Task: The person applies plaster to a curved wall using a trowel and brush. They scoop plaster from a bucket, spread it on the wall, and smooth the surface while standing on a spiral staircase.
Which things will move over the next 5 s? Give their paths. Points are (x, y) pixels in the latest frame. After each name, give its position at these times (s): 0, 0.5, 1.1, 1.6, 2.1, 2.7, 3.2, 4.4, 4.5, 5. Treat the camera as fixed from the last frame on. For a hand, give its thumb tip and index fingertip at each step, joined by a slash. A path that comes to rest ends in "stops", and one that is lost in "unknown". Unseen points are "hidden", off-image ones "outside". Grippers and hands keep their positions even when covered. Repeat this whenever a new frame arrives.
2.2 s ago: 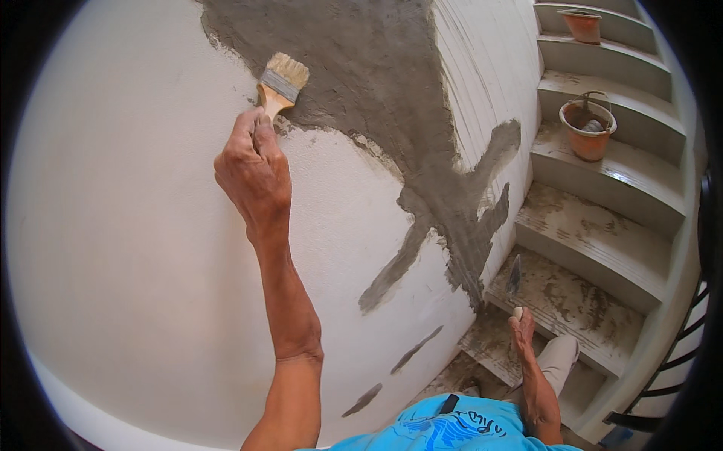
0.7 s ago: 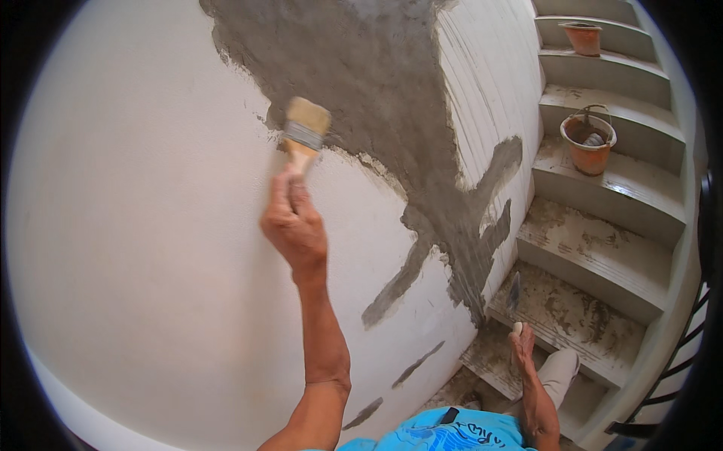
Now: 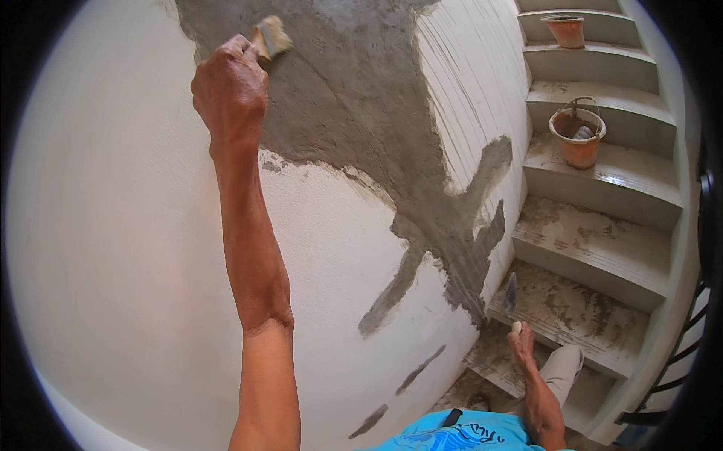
wooden-handled paintbrush: (264, 42) (375, 165) (212, 36) hidden hidden hidden (393, 166) (437, 177) (420, 123) (456, 187)
left hand: (261, 56)/(264, 63) (358, 165)/(354, 167) (272, 36)/(273, 38) (406, 166)/(404, 158) (338, 18)/outside (459, 247)/(461, 245) (379, 182)/(376, 184) (424, 169)/(422, 168) (411, 128)/(410, 124) (459, 200)/(461, 198)

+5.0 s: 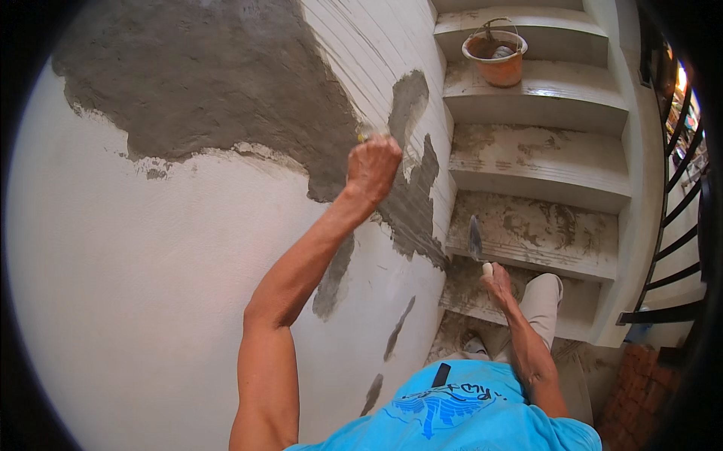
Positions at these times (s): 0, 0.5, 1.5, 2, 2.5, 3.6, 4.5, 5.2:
wooden-handled paintbrush: (368, 134) (326, 83) (361, 218) (415, 286) (404, 300) (286, 341) (270, 346) (264, 341)
pointed steel trowel: (477, 247) (477, 248) (473, 249) (474, 256) (467, 268) (409, 199) (379, 221) (370, 214)
left hand: (375, 147)/(377, 144) (326, 109)/(328, 94) (355, 261)/(364, 249) (422, 310)/(422, 309) (405, 321)/(399, 312) (302, 349)/(313, 340) (287, 351)/(303, 343) (282, 349)/(300, 340)
right hand: (483, 278)/(489, 272) (483, 276)/(488, 271) (479, 275)/(488, 269) (481, 283)/(486, 281) (474, 294)/(480, 294) (418, 230)/(427, 227) (402, 249)/(408, 244) (389, 254)/(392, 245)

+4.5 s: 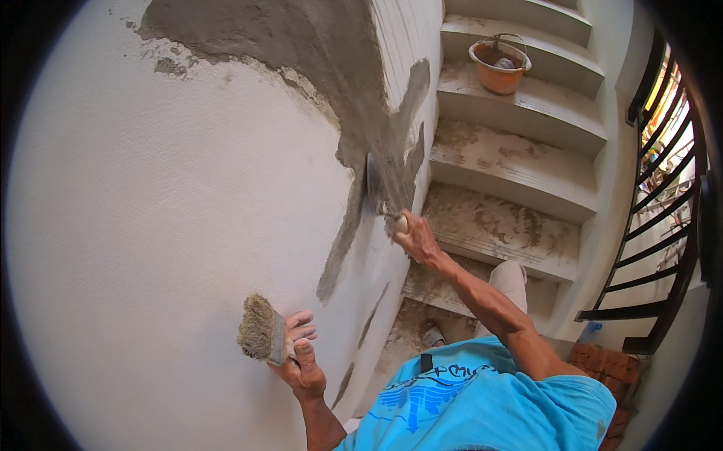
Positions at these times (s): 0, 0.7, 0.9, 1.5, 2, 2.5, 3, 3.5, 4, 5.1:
wooden-handled paintbrush: (272, 336) (265, 330) (264, 329) (391, 100) (346, 29) (360, 53) (378, 57) (296, 81) (197, 140) (49, 206)
pointed steel trowel: (377, 197) (373, 188) (357, 245) (469, 237) (495, 186) (418, 32) outside outside outside outside
left hand: (302, 341)/(310, 329) (295, 339)/(307, 326) (295, 336)/(306, 322) (348, 144)/(344, 72) (323, 44)/outside (318, 68)/(312, 19) (363, 47)/(300, 24) (290, 44)/(167, 68) (216, 74)/(105, 136) (84, 100)/(54, 165)
right hand: (399, 229)/(404, 224) (389, 232)/(392, 223) (396, 267)/(398, 256) (469, 267)/(472, 264) (499, 212)/(500, 210) (447, 58)/(445, 47) outside outside outside outside

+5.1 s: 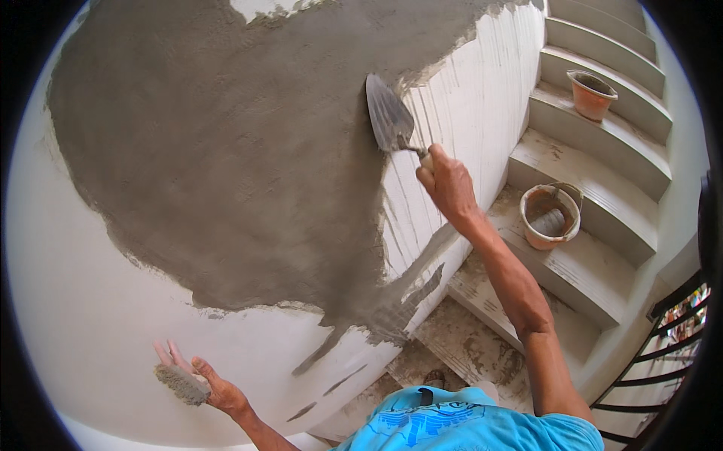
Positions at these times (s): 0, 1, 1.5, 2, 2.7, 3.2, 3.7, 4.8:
wooden-handled paintbrush: (186, 383) (188, 386) (190, 385) (192, 388) (186, 392) (182, 386) (181, 390) (352, 393)
pointed steel trowel: (394, 129) (411, 170) (396, 160) (401, 154) (411, 173) (375, 194) (360, 196) (366, 171)
left hand: (188, 360)/(169, 344) (200, 366)/(195, 348) (201, 367)/(197, 348) (203, 371)/(199, 351) (198, 374)/(194, 356) (195, 369)/(192, 352) (193, 374)/(190, 356) (355, 408)/(352, 414)
right hand: (421, 172)/(431, 170) (429, 208)/(441, 202) (425, 196)/(436, 190) (429, 193)/(440, 185) (431, 208)/(442, 203) (408, 221)/(420, 214) (400, 219)/(411, 212) (403, 204)/(414, 198)

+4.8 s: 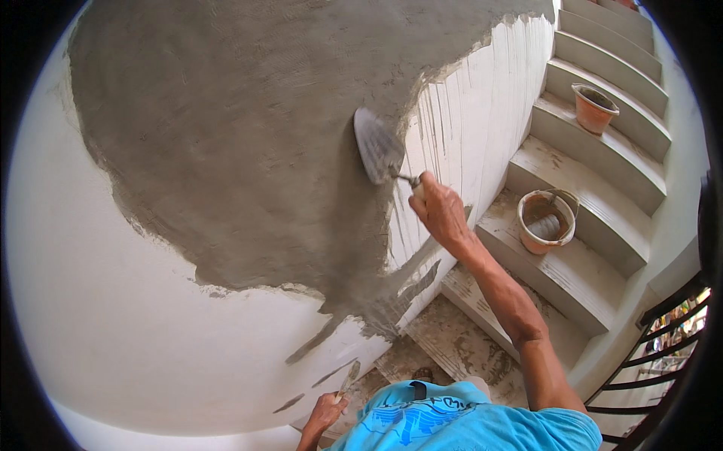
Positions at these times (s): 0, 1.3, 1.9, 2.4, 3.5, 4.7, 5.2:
wooden-handled paintbrush: (347, 382) (375, 274) (392, 319) (417, 296) (457, 221) (567, 104) (567, 96)
pointed steel trowel: (384, 158) (458, 316) (505, 321) (536, 343) (688, 216) (691, 299) (690, 299)
left hand: (349, 398)/(345, 404) (359, 307)/(362, 311) (382, 338)/(381, 339) (409, 311)/(407, 315) (467, 239)/(466, 252) (580, 114)/(581, 121) (581, 103)/(577, 112)
right hand: (417, 192)/(428, 188) (461, 344)/(466, 342) (499, 350)/(494, 350) (513, 370)/(516, 370) unknown

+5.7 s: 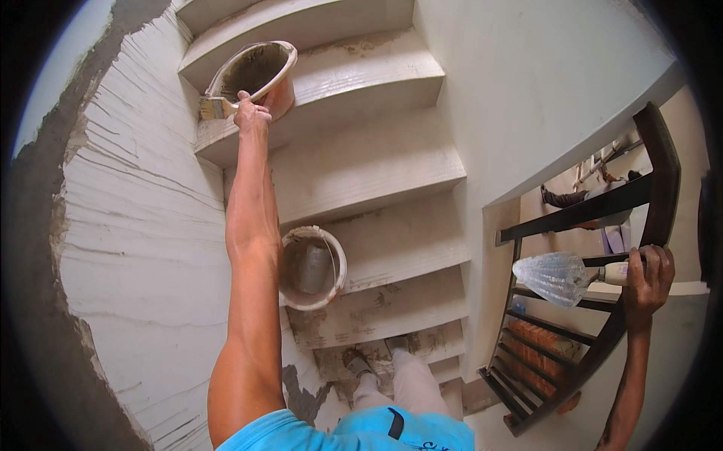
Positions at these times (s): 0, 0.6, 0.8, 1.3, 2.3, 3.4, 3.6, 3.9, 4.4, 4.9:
wooden-handled paintbrush: (220, 108) (256, 137) (322, 185) (364, 243) (304, 377) outside (323, 450) (318, 447) (325, 450) outside
pointed steel trowel: (567, 277) (567, 269) (567, 267) (570, 268) (426, 263) (395, 261) (396, 265) (398, 270) (401, 270) (390, 271)
orange bucket of plaster: (255, 81) (333, 146) (392, 206) (405, 238) (398, 255) stops
left hand: (238, 91)/(247, 96) (290, 145)/(287, 146) (350, 204)/(349, 202) (389, 257)/(386, 256) (315, 393)/(312, 391) outside outside outside outside outside
right hand: (636, 261)/(639, 250) (637, 252)/(636, 242) (637, 255)/(636, 241) (641, 257)/(639, 240) (479, 291)/(478, 276) (416, 274)/(414, 268) (422, 278)/(416, 267) (432, 285)/(422, 269) (436, 286)/(428, 270) (422, 289)/(417, 274)

